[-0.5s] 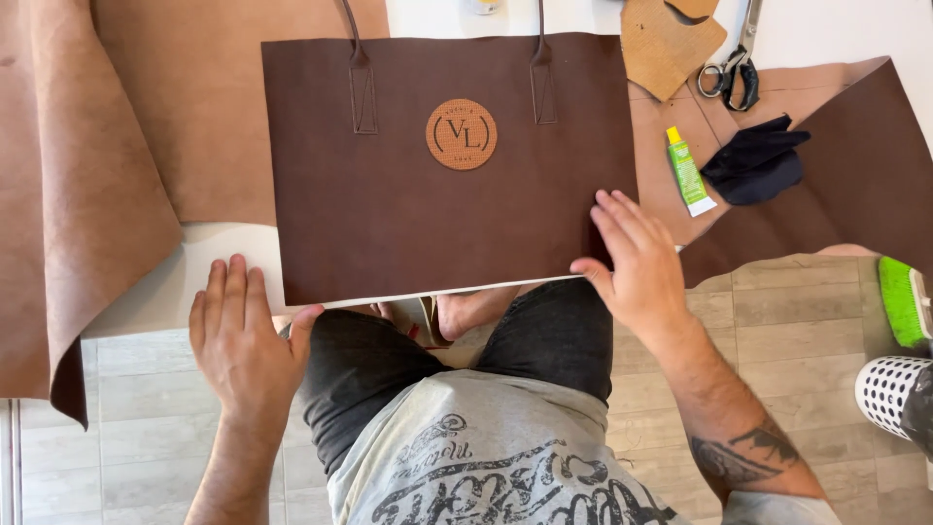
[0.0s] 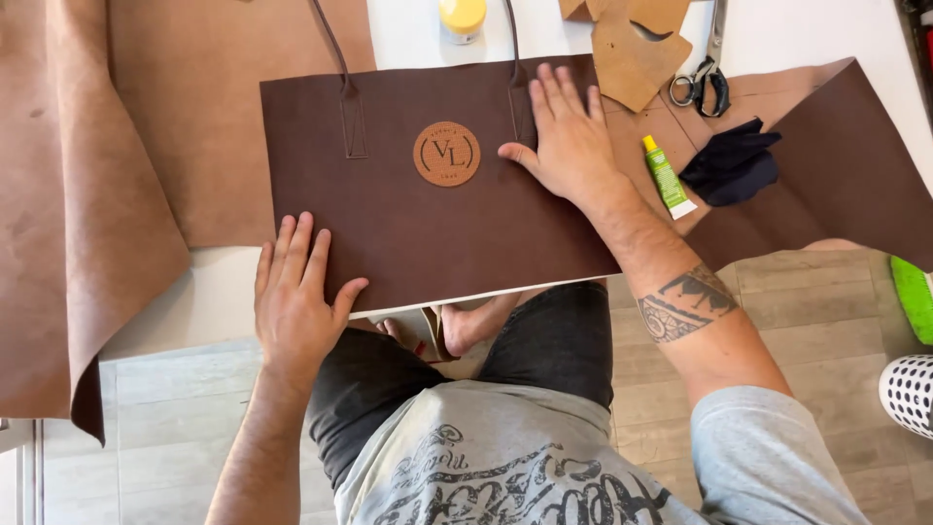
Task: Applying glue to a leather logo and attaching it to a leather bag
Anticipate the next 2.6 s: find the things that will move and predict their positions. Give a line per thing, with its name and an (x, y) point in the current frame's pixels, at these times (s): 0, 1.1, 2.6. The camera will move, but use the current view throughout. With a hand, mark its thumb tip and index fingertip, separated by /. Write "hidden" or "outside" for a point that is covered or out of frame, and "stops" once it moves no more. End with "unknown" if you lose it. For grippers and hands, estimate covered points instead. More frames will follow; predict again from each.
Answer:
left hand: (362, 275)/(323, 232) (447, 212)/(427, 154) (318, 156)/(259, 118)
right hand: (501, 137)/(546, 69) (445, 224)/(456, 143) (549, 121)/(579, 91)

